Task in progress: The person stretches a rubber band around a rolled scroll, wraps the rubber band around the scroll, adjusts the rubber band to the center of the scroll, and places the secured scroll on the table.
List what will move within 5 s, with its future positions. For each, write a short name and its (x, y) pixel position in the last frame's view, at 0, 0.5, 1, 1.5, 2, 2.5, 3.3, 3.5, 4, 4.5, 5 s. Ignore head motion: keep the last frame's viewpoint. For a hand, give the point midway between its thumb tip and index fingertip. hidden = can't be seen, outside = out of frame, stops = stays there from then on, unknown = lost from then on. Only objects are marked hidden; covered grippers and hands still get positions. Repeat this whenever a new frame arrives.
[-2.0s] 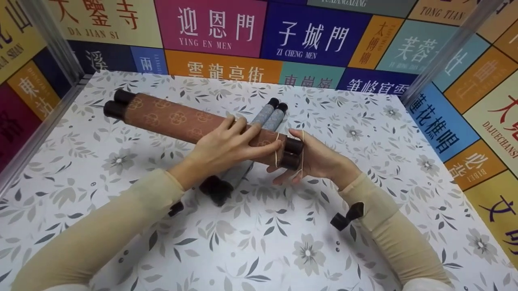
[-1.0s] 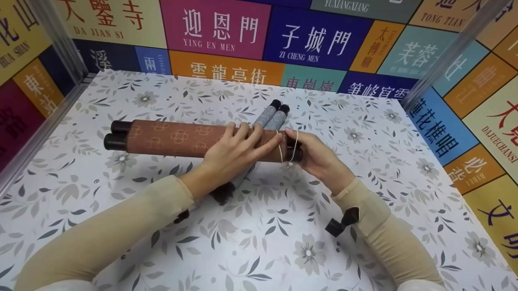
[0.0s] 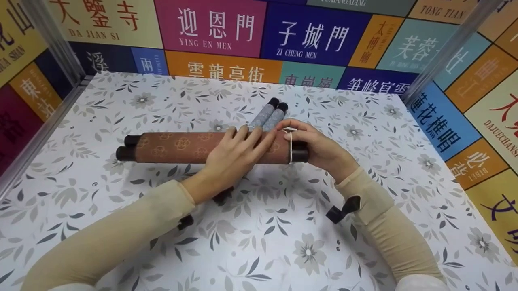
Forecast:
brown patterned scroll: (212, 148) (213, 149) (211, 149) (212, 150) (221, 147) (234, 149) (239, 155) (241, 155) (251, 165) (258, 169) (258, 167)
pale rubber band: (290, 145) (286, 135) (278, 123) (281, 123) (287, 117) (293, 102) (285, 100) (285, 101) (283, 94) (277, 98) (272, 94)
left hand: (271, 135) (267, 133) (253, 124) (257, 126) (263, 123) (266, 121) (274, 123) (275, 121) (281, 121) stops
right hand: (285, 130) (292, 121) (293, 126) (288, 130) (294, 120) (304, 107) (291, 104) (291, 108) (298, 106) (294, 115) (298, 102)

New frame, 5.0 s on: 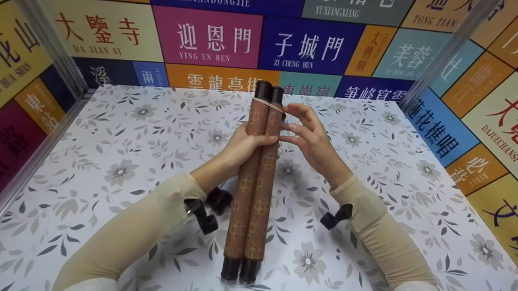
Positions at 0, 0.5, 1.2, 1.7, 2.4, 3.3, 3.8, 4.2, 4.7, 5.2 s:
brown patterned scroll: (256, 176) (266, 178) (273, 172) (274, 172) (270, 172) (270, 177) (272, 175) (270, 179) (270, 180) (268, 182)
pale rubber band: (269, 104) (275, 103) (283, 96) (290, 98) (279, 97) (278, 106) (277, 103) (276, 105) (282, 104) (270, 109)
left hand: (281, 129) (291, 129) (292, 137) (294, 140) (288, 135) (290, 140) (291, 139) (290, 140) (292, 143) (290, 147)
right hand: (294, 112) (284, 102) (290, 100) (295, 99) (300, 97) (287, 98) (285, 103) (287, 106) (291, 99) (278, 107)

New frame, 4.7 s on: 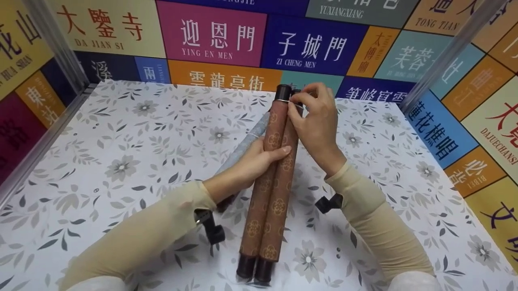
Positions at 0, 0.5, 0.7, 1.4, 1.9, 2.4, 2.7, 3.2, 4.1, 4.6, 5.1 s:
brown patterned scroll: (272, 178) (270, 180) (269, 178) (273, 176) (275, 184) (274, 193) (272, 192) (266, 190) (271, 197) (267, 186) (267, 174)
pale rubber band: (286, 102) (274, 107) (274, 107) (290, 102) (292, 108) (303, 123) (300, 123) (291, 124) (304, 130) (292, 116) (284, 103)
left hand: (295, 142) (293, 145) (291, 140) (288, 140) (297, 145) (300, 159) (299, 160) (294, 153) (303, 161) (293, 148) (288, 138)
right hand: (295, 98) (282, 105) (285, 109) (313, 105) (297, 104) (291, 100) (290, 100) (277, 112) (287, 118) (286, 86) (290, 86)

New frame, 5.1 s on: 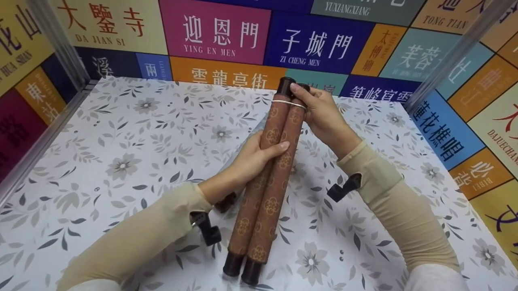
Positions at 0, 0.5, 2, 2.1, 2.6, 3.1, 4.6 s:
brown patterned scroll: (270, 175) (269, 168) (280, 161) (279, 161) (272, 156) (271, 156) (279, 155)
pale rubber band: (288, 103) (281, 95) (291, 93) (290, 93) (277, 90) (278, 94) (283, 103)
left hand: (292, 138) (291, 131) (296, 145) (295, 145) (290, 138) (290, 136) (296, 148)
right hand: (295, 85) (294, 89) (299, 77) (294, 82) (288, 93) (279, 114) (289, 104)

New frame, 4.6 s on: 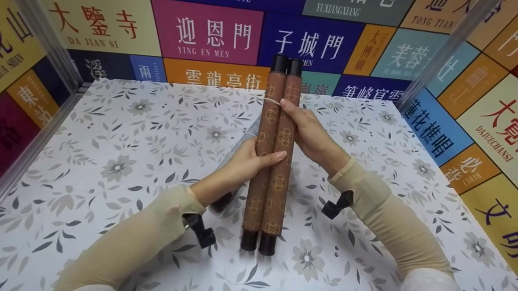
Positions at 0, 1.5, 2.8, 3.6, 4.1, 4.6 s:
brown patterned scroll: (273, 154) (280, 154) (275, 141) (280, 135) (283, 137) (276, 131)
pale rubber band: (276, 103) (288, 114) (277, 109) (281, 109) (285, 114) (276, 111)
left hand: (290, 146) (294, 152) (289, 148) (292, 162) (291, 165) (289, 155)
right hand: (282, 103) (292, 94) (282, 123) (281, 115) (289, 98) (277, 127)

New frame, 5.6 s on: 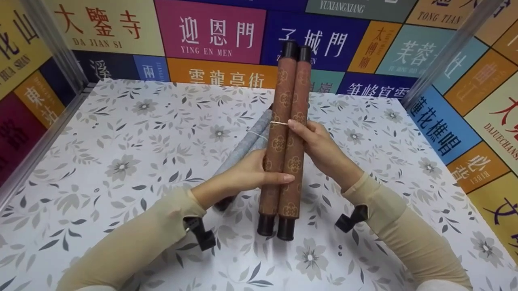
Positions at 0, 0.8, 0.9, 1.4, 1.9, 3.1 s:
brown patterned scroll: (286, 143) (285, 155) (284, 158) (277, 163) (274, 165) (283, 159)
pale rubber band: (285, 124) (294, 138) (292, 140) (284, 148) (281, 150) (281, 141)
left hand: (296, 165) (280, 166) (275, 167) (264, 174) (262, 171) (249, 159)
right hand: (291, 120) (305, 127) (304, 131) (296, 138) (297, 135) (290, 125)

